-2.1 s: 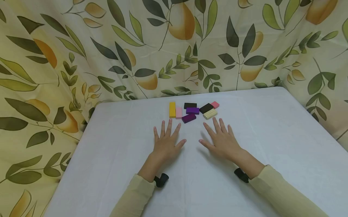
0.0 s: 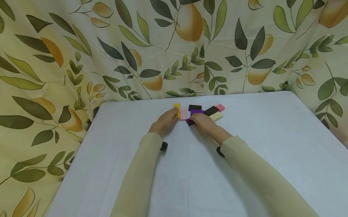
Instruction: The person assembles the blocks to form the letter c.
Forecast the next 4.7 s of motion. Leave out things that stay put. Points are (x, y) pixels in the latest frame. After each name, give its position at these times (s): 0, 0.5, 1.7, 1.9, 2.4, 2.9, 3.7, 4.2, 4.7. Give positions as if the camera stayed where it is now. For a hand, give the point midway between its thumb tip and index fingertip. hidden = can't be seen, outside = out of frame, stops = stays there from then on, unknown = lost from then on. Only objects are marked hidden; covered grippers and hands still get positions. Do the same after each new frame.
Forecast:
yellow block: (177, 110) (177, 112) (176, 121) (176, 123) (177, 128) (179, 133) (181, 139) stops
dark plum-purple block: (191, 121) (191, 122) (194, 131) (194, 132) (195, 135) (196, 139) (197, 146) (196, 149) (192, 153)
left hand: (185, 113) (185, 116) (184, 129) (184, 131) (185, 137) (187, 141) (189, 147) stops
right hand: (197, 122) (198, 124) (202, 132) (202, 133) (203, 137) (204, 140) (205, 148) (203, 151) (199, 157)

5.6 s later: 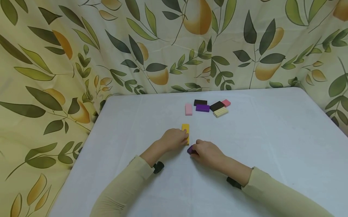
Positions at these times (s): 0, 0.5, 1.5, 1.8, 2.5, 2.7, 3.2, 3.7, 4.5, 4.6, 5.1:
right hand: (198, 154) (195, 154) (194, 152) (194, 152) (198, 127) (198, 121) (198, 112) (194, 109) (194, 115) (194, 116) (196, 119)

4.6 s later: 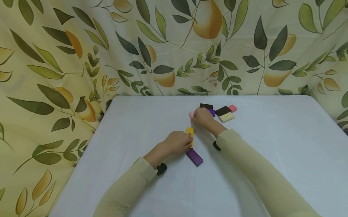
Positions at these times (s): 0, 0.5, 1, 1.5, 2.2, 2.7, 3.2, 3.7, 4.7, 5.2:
light pink block: (192, 115) (192, 118) (193, 121) stops
right hand: (200, 119) (201, 123) (202, 124) (202, 126) (201, 124) (200, 124) (198, 124) (197, 124) (209, 118) (223, 117)

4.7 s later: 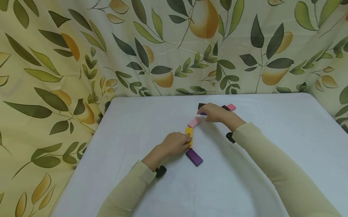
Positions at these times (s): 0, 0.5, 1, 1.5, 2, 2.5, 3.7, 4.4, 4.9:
right hand: (208, 117) (221, 117) (231, 120) (231, 128) (229, 135) (226, 141) (218, 156) (215, 159) (213, 160)

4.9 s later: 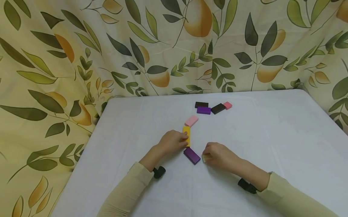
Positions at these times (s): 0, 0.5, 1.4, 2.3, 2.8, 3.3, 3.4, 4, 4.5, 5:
right hand: (210, 158) (209, 160) (208, 161) (208, 163) (209, 163) (208, 160) (208, 157) (211, 143) (212, 129) (210, 120)

